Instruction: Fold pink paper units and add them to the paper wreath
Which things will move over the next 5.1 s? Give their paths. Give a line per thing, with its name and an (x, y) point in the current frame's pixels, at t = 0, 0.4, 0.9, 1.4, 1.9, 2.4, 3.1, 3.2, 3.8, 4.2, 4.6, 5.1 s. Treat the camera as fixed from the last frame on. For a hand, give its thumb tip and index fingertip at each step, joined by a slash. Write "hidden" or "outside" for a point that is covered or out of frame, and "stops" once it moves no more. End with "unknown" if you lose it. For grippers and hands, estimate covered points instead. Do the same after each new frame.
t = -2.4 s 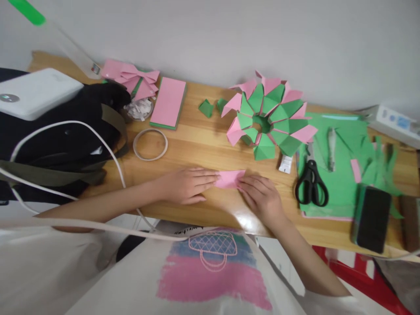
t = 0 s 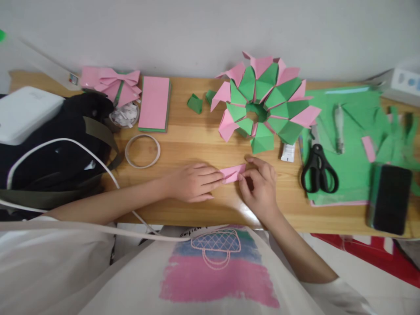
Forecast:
left hand: (215, 198)/(223, 184) (215, 198)/(224, 183) (216, 198)/(223, 183) (217, 200)/(221, 184) (211, 201)/(219, 184) (210, 209)/(224, 184) (206, 205)/(215, 185) (205, 206)/(215, 185) (204, 204)/(215, 186) (204, 202)/(215, 184) (204, 202)/(217, 181) (205, 204)/(218, 182)
right hand: (240, 175)/(241, 179) (240, 175)/(241, 178) (240, 174)/(241, 177) (240, 180)/(242, 172) (223, 204)/(229, 179) (222, 204)/(228, 180) (222, 204)/(222, 181) stops

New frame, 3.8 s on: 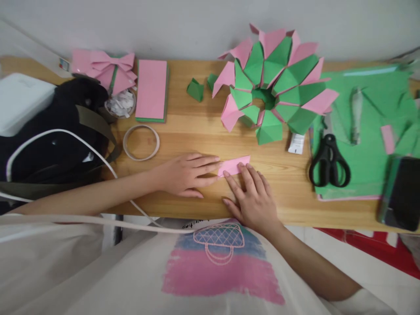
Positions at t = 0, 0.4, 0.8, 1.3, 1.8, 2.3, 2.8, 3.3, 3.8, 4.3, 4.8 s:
left hand: (205, 197)/(217, 178) (206, 195)/(217, 177) (206, 195)/(220, 174) (206, 197)/(221, 175) (208, 198)/(219, 177) (212, 196)/(217, 178) (212, 193)/(218, 178) (216, 190)/(218, 179) (215, 188)/(218, 181) (225, 176)/(222, 177) (219, 170)/(233, 162)
right hand: (223, 197)/(225, 173) (223, 197)/(225, 173) (223, 197)/(224, 173) (223, 196)/(224, 173) (223, 199)/(222, 176) (237, 190)/(236, 172) (239, 187)/(247, 169) (231, 188)/(234, 168) (227, 194)/(230, 173) (243, 167)/(244, 157) (243, 175)/(240, 176)

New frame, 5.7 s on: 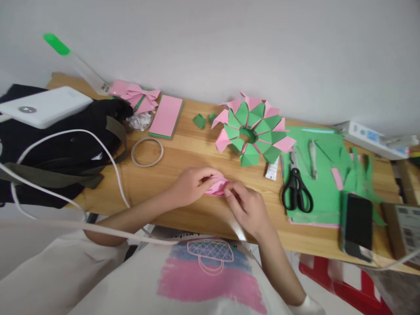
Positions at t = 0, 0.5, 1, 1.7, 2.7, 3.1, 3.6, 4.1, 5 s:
folded pink paper unit: (217, 185) (218, 186) (226, 175) (210, 181) (214, 187) (221, 186) (227, 190) (231, 195) (240, 192)
left hand: (217, 178)/(222, 179) (216, 179)/(222, 176) (216, 182)/(214, 164) (211, 172)/(209, 176) (202, 174)/(195, 179) (208, 182)/(203, 184) (204, 185)/(213, 186) (207, 200)/(215, 188) (223, 211)/(237, 183)
right hand: (227, 191)/(223, 194) (226, 189)/(224, 185) (220, 183)/(220, 181) (211, 186)/(211, 185) (222, 188)/(230, 166) (223, 178)/(220, 179) (240, 195)/(226, 190) (245, 201)/(230, 193) (239, 195)/(234, 189)

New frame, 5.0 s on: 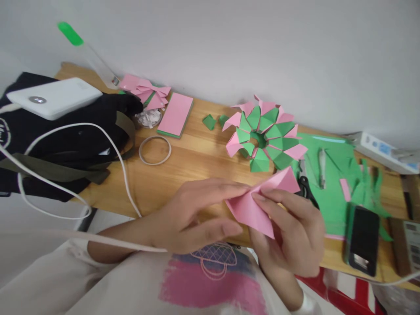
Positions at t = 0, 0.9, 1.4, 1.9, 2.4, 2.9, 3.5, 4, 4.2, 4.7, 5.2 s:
folded pink paper unit: (259, 203) (249, 204) (249, 208) (243, 212) (241, 212) (242, 215) (239, 215) (232, 218) (226, 216) (219, 193) (230, 168)
left hand: (242, 222)/(255, 193) (235, 201)/(244, 196) (231, 188)/(232, 193) (239, 195)/(237, 199) (238, 194)/(234, 200) (236, 193)/(229, 207) (233, 187)/(226, 196) (230, 189)/(225, 197) (229, 189)/(229, 193) (224, 166)/(222, 162) (238, 177)/(234, 182)
right hand: (254, 204)/(252, 199) (252, 209)/(244, 194) (264, 200)/(263, 184) (257, 201)/(251, 196) (254, 201)/(249, 194) (245, 200)/(242, 198) (246, 199)/(245, 206) (235, 197)/(235, 207) (234, 196)/(236, 207) (236, 188)/(240, 199) (228, 186)/(228, 190)

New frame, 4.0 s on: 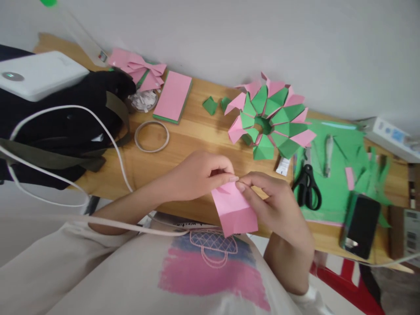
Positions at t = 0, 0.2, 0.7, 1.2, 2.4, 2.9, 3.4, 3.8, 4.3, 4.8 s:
folded pink paper unit: (234, 207) (228, 204) (221, 181) (232, 155) (235, 198) (241, 206) (242, 209) (240, 193) (241, 175) (238, 177)
left hand: (232, 177)/(226, 186) (231, 177)/(230, 181) (226, 153)/(223, 149) (241, 164)/(236, 170) (237, 195)/(250, 185) (234, 191)/(254, 173) (242, 190)/(253, 171) (243, 195)/(263, 174) (237, 174)/(252, 164) (240, 163)/(233, 176)
right hand: (237, 185)/(237, 196) (236, 185)/(238, 196) (238, 176)/(242, 187) (230, 174)/(229, 178) (252, 193)/(238, 190) (256, 206)/(246, 202) unknown

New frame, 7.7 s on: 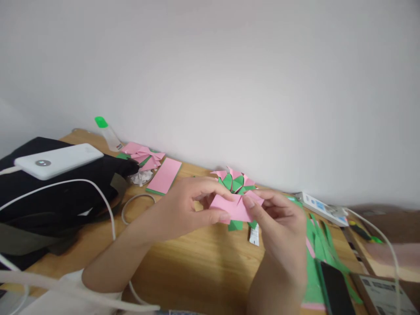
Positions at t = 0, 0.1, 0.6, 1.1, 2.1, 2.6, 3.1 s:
left hand: (227, 212)/(235, 201) (225, 216)/(237, 198) (231, 200)/(235, 194) (228, 197)/(225, 208) (231, 203)/(236, 206) (232, 200)/(229, 209) (228, 204)/(224, 216)
right hand: (244, 197)/(246, 195) (245, 196)/(248, 196) (236, 209)/(236, 207) (241, 209)/(238, 202) (243, 209)/(243, 202) (240, 205)/(243, 190) (246, 201)/(243, 195)

